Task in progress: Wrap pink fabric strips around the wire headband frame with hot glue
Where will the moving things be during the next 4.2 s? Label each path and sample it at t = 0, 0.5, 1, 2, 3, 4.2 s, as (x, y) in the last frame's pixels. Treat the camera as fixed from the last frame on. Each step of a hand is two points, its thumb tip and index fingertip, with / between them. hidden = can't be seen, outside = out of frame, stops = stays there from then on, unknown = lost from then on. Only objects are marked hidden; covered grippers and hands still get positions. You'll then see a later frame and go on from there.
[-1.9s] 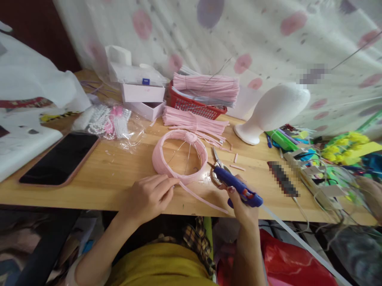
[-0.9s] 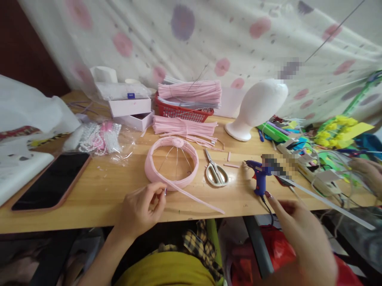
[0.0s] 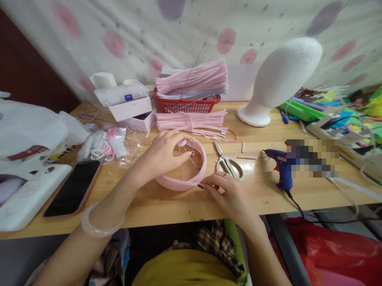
pink wrapped wire headband frame: (181, 164) (181, 166) (184, 166) (192, 173) (191, 189) (189, 195)
left hand: (189, 152)/(193, 143) (185, 154)/(195, 147) (187, 156)/(205, 154) (173, 192)/(167, 158) (166, 198)/(170, 187) (191, 222)/(188, 206)
right hand: (204, 183)/(200, 187) (208, 179)/(208, 183) (207, 174)/(209, 177) (230, 168)/(234, 172) (234, 187)/(239, 187) (226, 196)/(233, 197)

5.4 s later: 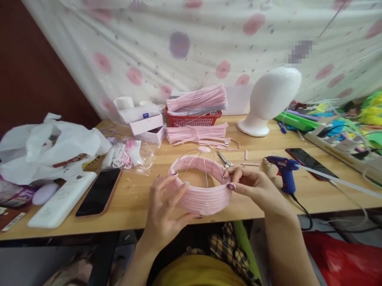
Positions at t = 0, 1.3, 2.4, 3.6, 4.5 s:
pink wrapped wire headband frame: (200, 183) (195, 171) (193, 172) (196, 170) (196, 170)
blue hot glue gun: (285, 170) (285, 170) (282, 167) (287, 180) (289, 183)
left hand: (192, 204)/(190, 185) (194, 194)/(198, 187) (192, 200)/(200, 189) (196, 192)/(198, 189) (198, 190)/(197, 185)
right hand: (228, 185)/(236, 188) (210, 186)/(213, 190) (270, 163)/(271, 163) (273, 181)/(278, 181) (250, 186)/(246, 189)

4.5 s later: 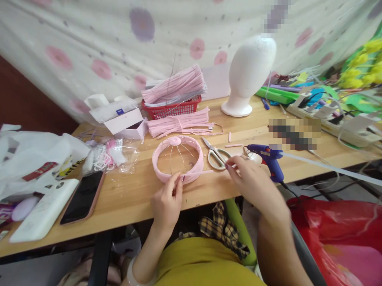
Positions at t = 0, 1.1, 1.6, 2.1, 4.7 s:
pink wrapped wire headband frame: (177, 160) (160, 155) stops
blue hot glue gun: (269, 158) (269, 158) (269, 158) (269, 158) (277, 154)
white-handled scissors: (216, 156) (204, 185) (198, 181) (194, 179) (222, 166)
left hand: (181, 179)/(180, 174) (171, 168)/(172, 167) (172, 170)/(173, 165) (172, 170)/(174, 166) (162, 167)/(165, 167)
right hand: (232, 167)/(228, 170) (196, 185)/(206, 185) (188, 180)/(198, 180) (181, 179)/(195, 179) (255, 155)/(258, 155)

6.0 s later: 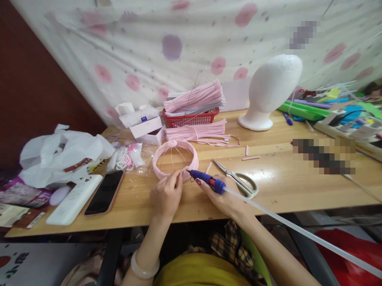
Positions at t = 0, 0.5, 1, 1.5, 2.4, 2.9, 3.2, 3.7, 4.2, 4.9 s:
blue hot glue gun: (207, 181) (207, 182) (206, 182) (208, 181) (283, 165) (286, 166) stops
short pink strip offcut: (208, 168) (208, 168) (208, 168) (208, 168) (208, 168) (208, 168) (208, 168) (204, 173) (189, 168) (188, 171)
left hand: (179, 173)/(180, 172) (179, 173)/(180, 172) (178, 173)/(180, 173) (178, 174)/(181, 172) (178, 177)/(180, 173) (177, 181)/(180, 173) (177, 181)/(181, 173) (178, 183)/(183, 173) stops
right hand: (197, 180)/(209, 194) (196, 181)/(209, 194) (195, 181)/(210, 194) (197, 180)/(209, 193) (267, 153)/(265, 167) (286, 176)/(299, 188) (237, 184)/(233, 186) (215, 169)/(212, 173) (199, 170)/(191, 169) (199, 176)/(189, 173)

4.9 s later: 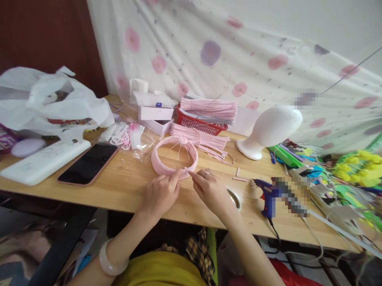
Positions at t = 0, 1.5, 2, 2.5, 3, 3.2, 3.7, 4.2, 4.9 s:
pink wrapped wire headband frame: (174, 158) (174, 159) (175, 157) (176, 157) (177, 158) (181, 161) (185, 167) stops
short pink strip offcut: (187, 171) (197, 171) (204, 158) (195, 155) (187, 156) (185, 157) (202, 159) (219, 157) (199, 161)
left hand: (173, 181)/(180, 170) (163, 177)/(171, 174) (163, 169)/(166, 166) (164, 169)/(167, 168) (167, 168)/(169, 169) (167, 168)/(168, 170) (167, 172)/(169, 170) (173, 177)/(175, 178) (176, 176)/(178, 179)
right hand: (196, 179)/(186, 173) (203, 181)/(197, 171) (205, 164)/(201, 165) (197, 162)/(193, 165) (190, 161)/(188, 166) (188, 163)/(186, 168) (205, 166)/(202, 169) (216, 163)/(213, 172) (199, 167)/(194, 173)

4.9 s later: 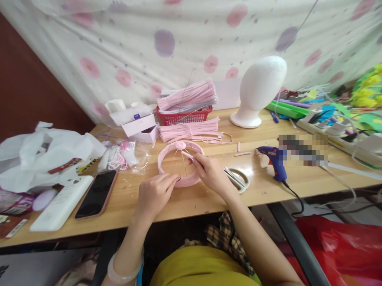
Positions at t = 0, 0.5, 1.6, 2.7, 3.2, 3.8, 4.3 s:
short pink strip offcut: (187, 155) (188, 155) (189, 155) (192, 155) (193, 155) (232, 142) hidden
left hand: (173, 177)/(178, 179) (176, 187)/(179, 177) (170, 188)/(171, 176) (171, 187)/(173, 177) unknown
right hand: (192, 160)/(191, 168) (193, 161)/(191, 166) (195, 161)/(195, 168) (196, 161)/(194, 166) (199, 161)/(198, 169) (236, 146)/(234, 142) (197, 131)/(199, 130)

